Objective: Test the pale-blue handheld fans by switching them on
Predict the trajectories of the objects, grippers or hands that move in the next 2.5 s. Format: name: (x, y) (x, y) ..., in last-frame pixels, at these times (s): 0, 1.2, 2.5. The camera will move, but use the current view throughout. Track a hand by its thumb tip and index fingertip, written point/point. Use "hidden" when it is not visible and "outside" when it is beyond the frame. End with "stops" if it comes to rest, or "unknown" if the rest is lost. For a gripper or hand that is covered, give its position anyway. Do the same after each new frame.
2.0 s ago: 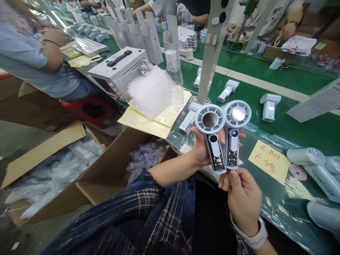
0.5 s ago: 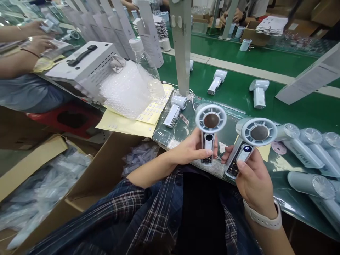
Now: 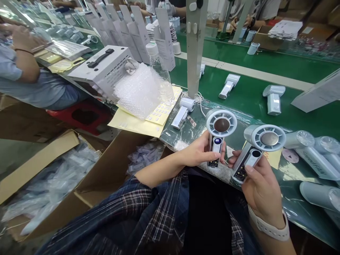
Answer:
pale-blue handheld fan: (219, 135) (217, 133) (232, 145)
pale-blue handheld fan: (258, 149) (254, 151) (268, 161)
left hand: (226, 157)/(221, 143) (227, 148)/(217, 135) (232, 149)/(235, 145)
right hand: (245, 160)/(244, 151) (249, 157)/(247, 151) (282, 161)/(252, 159)

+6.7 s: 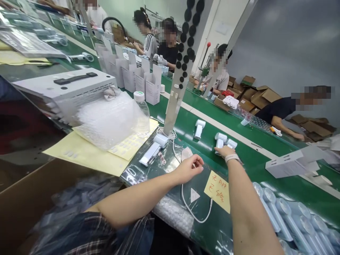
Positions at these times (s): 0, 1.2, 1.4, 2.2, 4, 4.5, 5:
pale-blue handheld fan: (220, 141) (192, 196) (189, 194) (171, 176) (175, 161) stops
pale-blue handheld fan: (231, 145) (212, 193) (208, 190) (185, 175) (226, 127) hidden hidden
pale-blue handheld fan: (199, 129) (199, 129) (199, 129) (199, 129) (199, 129) (199, 129) (210, 135)
white charging cable: (190, 211) (190, 211) (190, 211) (164, 240) (166, 146) stops
left hand: (205, 170)/(202, 165) (195, 229)/(203, 200) (188, 210)/(197, 195) (159, 171)/(180, 180) (183, 165)/(182, 163) unknown
right hand: (218, 148)/(221, 146) (190, 229)/(199, 206) (185, 229)/(195, 202) (177, 222)/(179, 218) (215, 142)/(218, 145) unknown

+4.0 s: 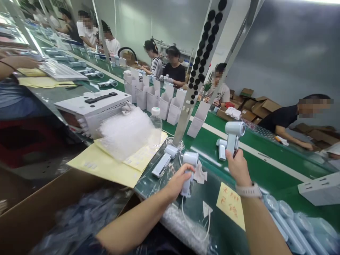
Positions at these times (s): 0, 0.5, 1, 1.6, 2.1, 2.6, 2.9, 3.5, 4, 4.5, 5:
pale-blue handheld fan: (189, 170) (189, 171) (190, 172) (211, 202) (187, 189) (175, 177) (179, 188) (173, 179) (174, 178) (167, 175) (166, 191)
pale-blue handheld fan: (222, 148) (222, 148) (221, 147) (239, 240) (216, 219) (190, 201) (191, 196) (170, 196) (167, 188) (161, 190) (169, 192)
white charging cable: (186, 221) (186, 221) (186, 221) (194, 223) (202, 225) (180, 246) (179, 251) (173, 239) (165, 234) (167, 238) (189, 246)

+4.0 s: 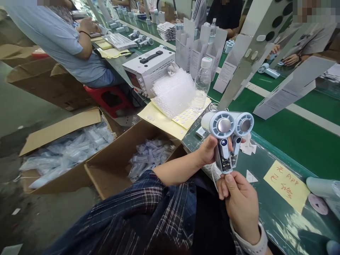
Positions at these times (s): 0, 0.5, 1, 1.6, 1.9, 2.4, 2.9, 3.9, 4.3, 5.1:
pale-blue handheld fan: (222, 138) (215, 134) (214, 146) (227, 159) (224, 161) (222, 175) (213, 156) (230, 148) stops
pale-blue handheld fan: (240, 135) (233, 133) (231, 144) (238, 171) (241, 168) (236, 185) (230, 167) (261, 179) (243, 176) (250, 181)
white charging cable: (214, 177) (216, 181) (224, 187) stops
small white cloth: (248, 145) (248, 145) (250, 139) (256, 156) (266, 144) (240, 160) (254, 159) (278, 159) stops
left hand: (208, 138)/(229, 153) (199, 125)/(222, 144) (203, 134)/(220, 152) (212, 150)/(228, 174) (211, 148)/(223, 175) (222, 154)/(224, 185) (201, 141)/(215, 172) (182, 123)/(183, 125) (221, 142)/(215, 141) (168, 109)/(173, 112)
right hand: (228, 172)/(226, 188) (223, 183)/(218, 195) (254, 136)/(248, 137) (244, 153)/(240, 141) (264, 138)/(250, 145) (228, 162)/(218, 150) unknown

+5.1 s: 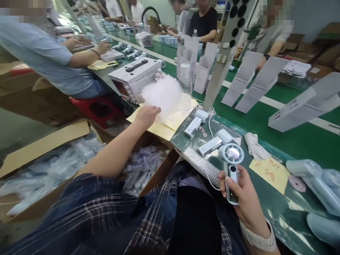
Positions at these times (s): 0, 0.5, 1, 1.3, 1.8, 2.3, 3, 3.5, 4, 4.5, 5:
pale-blue handheld fan: (215, 143) (215, 143) (215, 143) (215, 143) (215, 143) (215, 143) (215, 143) (215, 143) (231, 150) (221, 128) (213, 135)
pale-blue handheld fan: (232, 168) (240, 175) (239, 172) (240, 173) (238, 169) (219, 149) hidden hidden hidden hidden hidden
pale-blue handheld fan: (196, 123) (196, 123) (196, 123) (196, 123) (196, 123) (196, 123) (196, 123) (206, 121) (225, 134) (235, 130) (228, 130)
white charging cable: (209, 178) (209, 178) (209, 178) (209, 178) (209, 178) (209, 178) (209, 178) (209, 178) (223, 185) (217, 183) (208, 172)
bubble wrap bag: (161, 98) (166, 97) (188, 126) (201, 124) (205, 127) (198, 126) (151, 143) hidden hidden hidden hidden
left hand: (156, 113)/(162, 115) (158, 123)/(164, 119) (191, 125)/(197, 124) (210, 153)/(210, 145) (214, 147)/(213, 149) (208, 130)/(211, 125) (142, 115)/(142, 93) (202, 130)/(205, 129) (218, 157)/(215, 145) (226, 148)/(221, 133) (203, 132)/(215, 144)
right hand: (225, 173)/(231, 167) (233, 180)/(237, 174) (237, 176)/(234, 171) (241, 179)/(233, 174) (239, 178)/(237, 174) (219, 163)/(222, 154) (209, 194)/(197, 167) (241, 173)/(240, 178) (239, 179)/(243, 182) (221, 175)/(219, 175) (215, 166)/(213, 177)

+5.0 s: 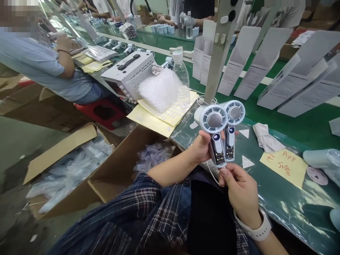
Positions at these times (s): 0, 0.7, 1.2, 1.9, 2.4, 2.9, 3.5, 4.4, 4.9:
pale-blue handheld fan: hidden (176, 130) hidden hidden hidden hidden hidden (245, 145) (267, 160)
pale-blue handheld fan: (232, 126) (216, 126) (229, 138) (268, 162) (275, 169) (272, 171) (269, 169) (283, 161) (285, 167)
white charging cable: (212, 174) (207, 178) (218, 186) (225, 121) stops
left hand: (204, 130)/(219, 140) (185, 123)/(207, 139) (185, 156)/(216, 155) (225, 145)/(233, 137) (248, 178)/(239, 153) (244, 168)/(238, 151) (240, 163)/(233, 150) (245, 158)/(240, 143) (241, 147)/(257, 156)
right hand: (220, 164)/(219, 175) (216, 170)/(213, 177) (229, 171)/(224, 178) (253, 175)/(255, 164) (259, 180)/(264, 165) (260, 176)/(259, 167) (260, 176)/(258, 167) (285, 168)/(269, 157) (286, 173)/(269, 158)

